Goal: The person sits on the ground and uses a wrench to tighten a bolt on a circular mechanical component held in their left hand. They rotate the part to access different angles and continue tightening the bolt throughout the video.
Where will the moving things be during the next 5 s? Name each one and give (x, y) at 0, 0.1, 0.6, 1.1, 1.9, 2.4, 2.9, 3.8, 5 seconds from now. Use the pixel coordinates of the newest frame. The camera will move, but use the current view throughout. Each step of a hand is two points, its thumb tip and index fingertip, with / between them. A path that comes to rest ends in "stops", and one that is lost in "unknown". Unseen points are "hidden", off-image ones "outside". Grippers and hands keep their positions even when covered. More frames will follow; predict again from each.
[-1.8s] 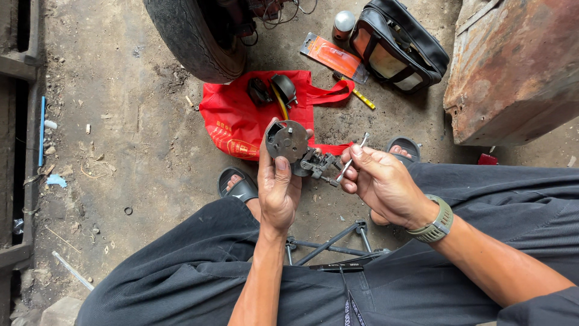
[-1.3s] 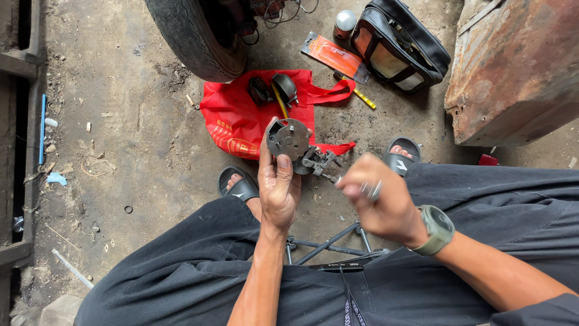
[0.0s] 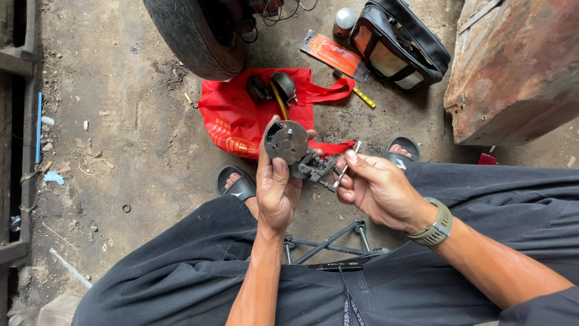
small silver wrench: (347, 165) (344, 168) (339, 210) (364, 160) (351, 161) (356, 160) (352, 197) (358, 163) (364, 154)
left hand: (279, 161)/(273, 121) (280, 161)/(275, 121) (276, 155)/(268, 123) (271, 155)/(265, 123) (279, 161)/(273, 121) (284, 162)/(275, 122) (276, 155)/(266, 123) (273, 155)/(259, 123) (281, 158)/(270, 121)
right hand: (350, 152)/(337, 166) (347, 155)/(332, 169) (327, 215)/(323, 203) (374, 149)/(357, 161) (354, 149)/(340, 161) (360, 151)/(341, 163) (338, 200)/(330, 189) (353, 157)/(335, 161) (367, 138)/(350, 158)

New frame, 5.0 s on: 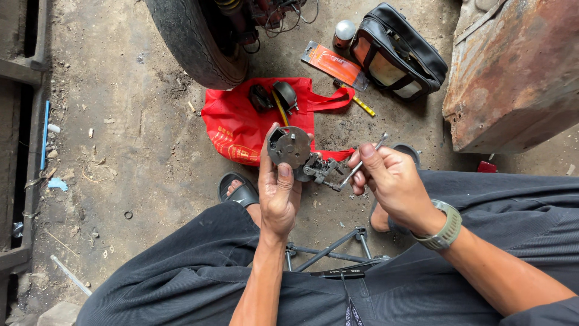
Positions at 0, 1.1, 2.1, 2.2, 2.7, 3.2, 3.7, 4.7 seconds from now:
round metal mechanical component: (296, 153) (296, 152) (292, 149) (291, 148) (272, 144) (239, 147) (221, 149) (256, 161)
small silver wrench: (363, 160) (363, 161) (348, 215) (364, 201) (382, 121) (373, 160) (373, 157) (372, 143)
left hand: (282, 165)/(271, 129) (282, 164)/(272, 129) (280, 161)/(269, 131) (278, 160)/(267, 130) (261, 154)/(251, 129) (226, 164)/(219, 136) (208, 163)/(202, 138) (245, 174)/(237, 145)
right hand: (366, 145)/(349, 164) (368, 143)/(354, 163) (332, 230)/(332, 214) (352, 211)/(344, 199) (384, 106)/(371, 120) (370, 165)/(375, 160) (344, 149)/(354, 148) (384, 122)/(363, 143)

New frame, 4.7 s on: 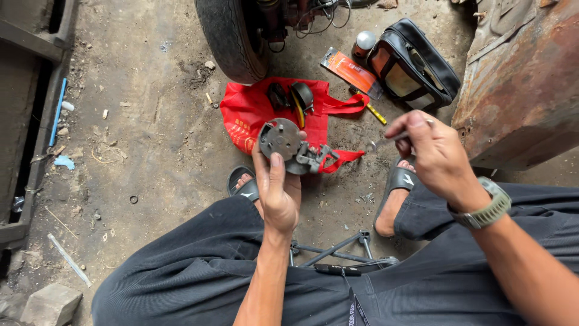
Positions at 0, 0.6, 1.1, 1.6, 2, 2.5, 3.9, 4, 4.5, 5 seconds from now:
round metal mechanical component: (286, 145) (316, 148) (323, 150) (311, 163) (311, 161) (311, 161) (293, 157) (294, 157) (297, 159) (303, 160)
small silver wrench: (398, 136) (394, 150) (389, 152) (378, 173) (368, 187) (368, 189) (343, 181) stops
left hand: (275, 157)/(269, 129) (305, 160)/(297, 124) (312, 159)/(302, 121) (282, 163)/(297, 134) (282, 155)/(297, 134) (288, 152)/(300, 134) (275, 167)/(273, 147) (275, 166)/(275, 145) (282, 170)/(287, 148) (288, 172)/(292, 150)
right hand: (412, 116)/(388, 137) (407, 137)/(388, 146) (401, 137)/(385, 147) (371, 175)/(370, 173) (356, 189)/(359, 187) (358, 191)/(370, 193) (342, 212)/(335, 201) (342, 207)/(332, 201) (337, 194)/(332, 186) (336, 195)/(332, 189)

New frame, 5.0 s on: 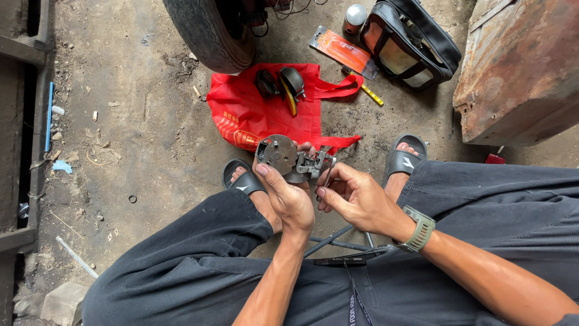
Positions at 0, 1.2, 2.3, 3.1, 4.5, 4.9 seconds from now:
small silver wrench: (327, 177) (369, 148) (331, 161) (364, 142) (357, 152) (357, 150)
right hand: (322, 192)/(318, 186) (361, 148)/(359, 140) (331, 172)/(327, 157) (373, 134)/(394, 118) (363, 140)/(349, 147) (365, 139)/(350, 147)

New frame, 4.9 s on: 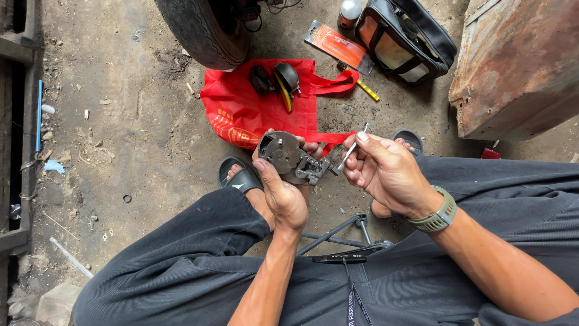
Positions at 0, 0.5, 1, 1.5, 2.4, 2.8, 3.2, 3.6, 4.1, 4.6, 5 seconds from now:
small silver wrench: (353, 147) (361, 146) (352, 196) (364, 139) (344, 181) (349, 200) (363, 142) (355, 145) (333, 193) (373, 139) (362, 143)
right hand: (360, 135)/(346, 143) (367, 141)/(354, 143) (341, 202)/(336, 193) (374, 128)/(359, 133) (337, 189)/(331, 177) (341, 206)/(334, 196) (374, 133)/(357, 139) (363, 137)/(345, 142) (333, 196)/(323, 190) (380, 136)/(364, 140) (368, 141)/(351, 142)

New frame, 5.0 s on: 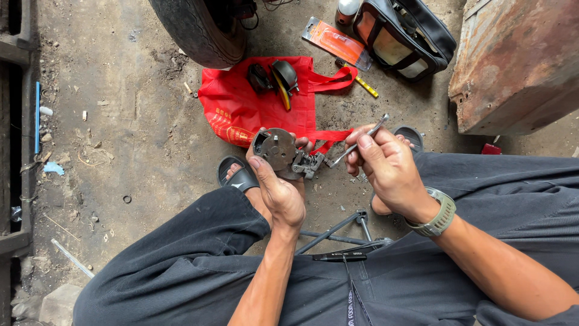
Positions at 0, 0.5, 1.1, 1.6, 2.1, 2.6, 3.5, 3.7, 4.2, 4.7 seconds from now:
small silver wrench: (359, 141) (331, 196) (358, 140) (325, 194) (366, 141) (359, 141) (362, 141) (355, 143) (360, 159) (349, 192)
right hand: (365, 139)/(349, 140) (327, 204)/(315, 196) (367, 134)/(348, 138) (329, 202)/(312, 196) (375, 137)/(358, 139) (366, 138)/(349, 138) (371, 139)/(354, 143) (365, 136)/(347, 139) (356, 162)/(341, 160) (346, 199)/(332, 193)

